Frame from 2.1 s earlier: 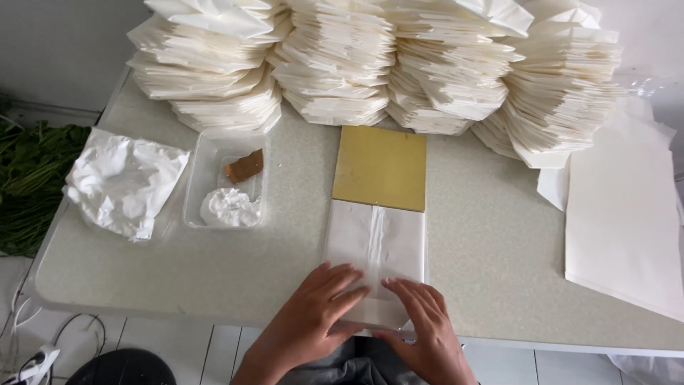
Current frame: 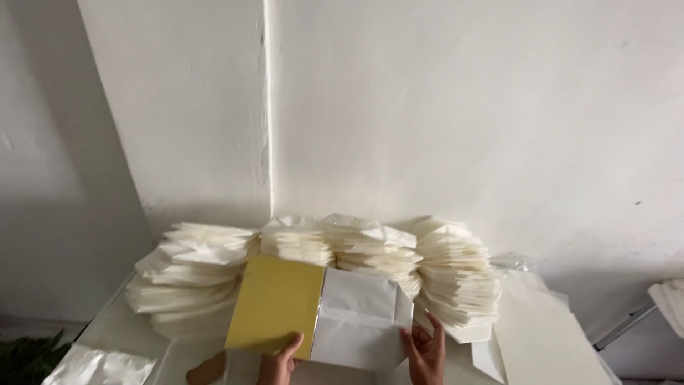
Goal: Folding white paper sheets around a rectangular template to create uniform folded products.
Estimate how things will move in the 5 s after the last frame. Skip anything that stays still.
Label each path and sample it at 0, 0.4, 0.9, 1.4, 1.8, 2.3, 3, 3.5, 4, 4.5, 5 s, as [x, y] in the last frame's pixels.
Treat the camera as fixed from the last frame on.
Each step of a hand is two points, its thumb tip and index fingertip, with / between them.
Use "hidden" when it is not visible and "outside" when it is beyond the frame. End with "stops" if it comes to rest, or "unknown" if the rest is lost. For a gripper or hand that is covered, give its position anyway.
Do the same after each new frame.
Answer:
gold cardboard template: [314, 313] [314, 296] [313, 297] [311, 299] [317, 300] [329, 345] [345, 351] [369, 306] [370, 313] [344, 368] outside
folded white paper bag: [363, 319] [359, 303] [358, 306] [381, 309] [414, 311] [501, 304] [239, 207] [181, 233] [200, 242] [209, 234] [209, 234]
left hand: [302, 337]/[292, 355] [299, 315]/[302, 319] [295, 313]/[290, 313] [283, 313]/[277, 312] [281, 311]/[269, 308] [290, 330]/[276, 318] [321, 341]/[325, 319] [315, 341]/[322, 314] [322, 334]/[322, 315] [317, 327]/[324, 309] [324, 338]/[323, 313]
right hand: [404, 331]/[423, 312] [403, 313]/[411, 296] [400, 317]/[417, 295] [417, 317]/[433, 301] [455, 313]/[473, 307] [522, 333]/[545, 327] [289, 209]/[289, 191] [184, 237]/[178, 209] [189, 255]/[201, 232] [256, 298]/[267, 252] [424, 332]/[432, 317]

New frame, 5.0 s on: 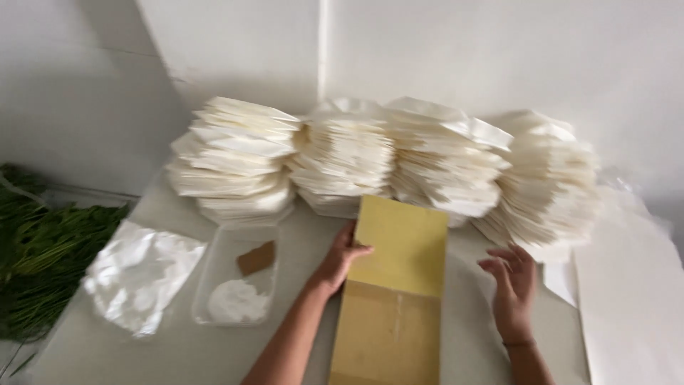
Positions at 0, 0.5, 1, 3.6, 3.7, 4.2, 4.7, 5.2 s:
left hand: [373, 250]/[374, 222] [359, 230]/[362, 227] [368, 241]/[365, 237] unknown
right hand: [490, 262]/[503, 249] [469, 266]/[482, 245] [462, 267]/[468, 248] [481, 266]/[465, 261] [483, 265]/[468, 260] [475, 357]/[517, 338] [459, 349]/[510, 347] [450, 341]/[488, 349]

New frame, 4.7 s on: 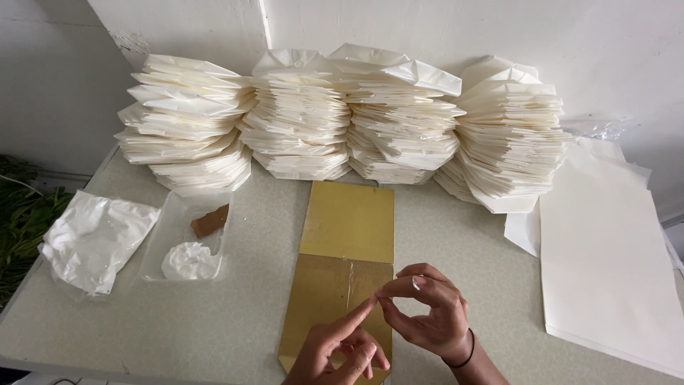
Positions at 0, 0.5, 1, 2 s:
left hand: [374, 346]/[378, 294] [373, 358]/[376, 290] [357, 357]/[375, 302] [370, 361]/[359, 291]
right hand: [383, 293]/[412, 282] [380, 287]/[400, 288] [382, 287]/[397, 292] [368, 292]/[389, 267]

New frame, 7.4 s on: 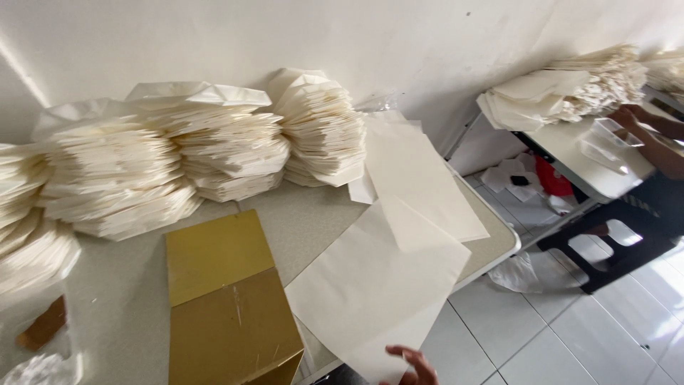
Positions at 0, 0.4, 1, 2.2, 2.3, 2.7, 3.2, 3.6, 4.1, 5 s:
flat white paper sheet: hidden [367, 297] [311, 323] [311, 316] [311, 316] [311, 316] [311, 316] [307, 312] [299, 317] [296, 323]
left hand: [194, 372]/[203, 357] outside [247, 384]/[247, 383] outside/[247, 372] outside/[245, 374] outside/[247, 369] outside/[233, 359] outside/[199, 358] outside/[163, 371] outside

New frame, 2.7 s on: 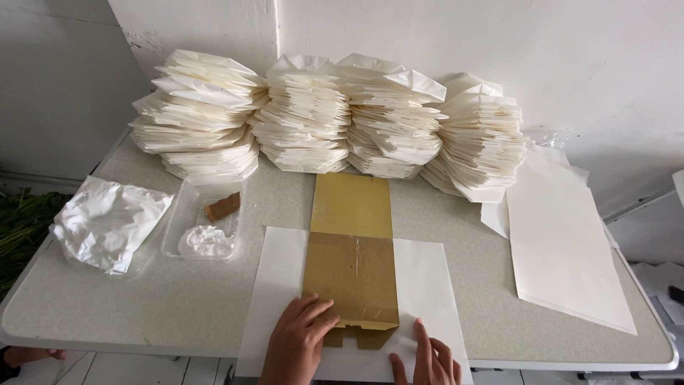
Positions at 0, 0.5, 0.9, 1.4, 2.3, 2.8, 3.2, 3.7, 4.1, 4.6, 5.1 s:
left hand: [321, 329]/[336, 316] [323, 326]/[331, 301] [321, 337]/[308, 285] [313, 333]/[286, 278] [273, 320]/[266, 287] outside [299, 305]/[291, 280] [323, 326]/[304, 275] [327, 339]/[306, 274] [326, 358]/[303, 279] [326, 344]/[305, 277]
right hand: [393, 358]/[420, 321] [398, 353]/[423, 318] [403, 326]/[412, 283] [404, 326]/[413, 282] [406, 325]/[413, 282] [402, 326]/[411, 282] [404, 316]/[413, 275] [391, 328]/[403, 281] [386, 344]/[402, 282] [383, 352]/[402, 287] [383, 351]/[401, 289]

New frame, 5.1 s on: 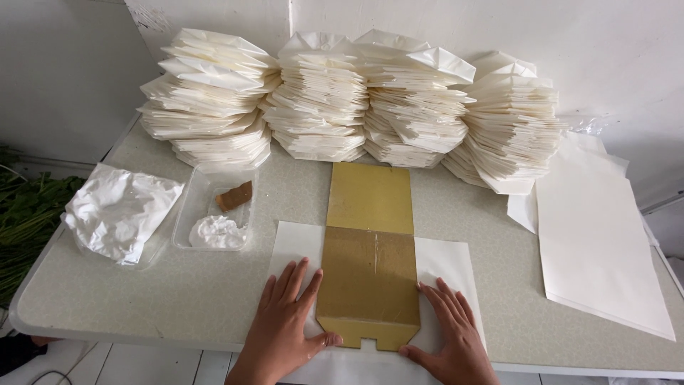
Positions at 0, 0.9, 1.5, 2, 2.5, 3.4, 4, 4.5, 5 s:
left hand: [340, 339]/[320, 271] [344, 341]/[320, 270] [344, 344]/[317, 274] [343, 344]/[319, 274] [342, 344]/[319, 273] [296, 333]/[263, 290] [317, 302]/[323, 276] [322, 304]/[326, 276] [321, 306]/[323, 276]
right hand: [399, 349]/[421, 285] [399, 346]/[423, 285] [400, 345]/[419, 284] [400, 346]/[422, 284] [400, 345]/[420, 285] [463, 320]/[503, 300] [410, 317]/[422, 286] stops

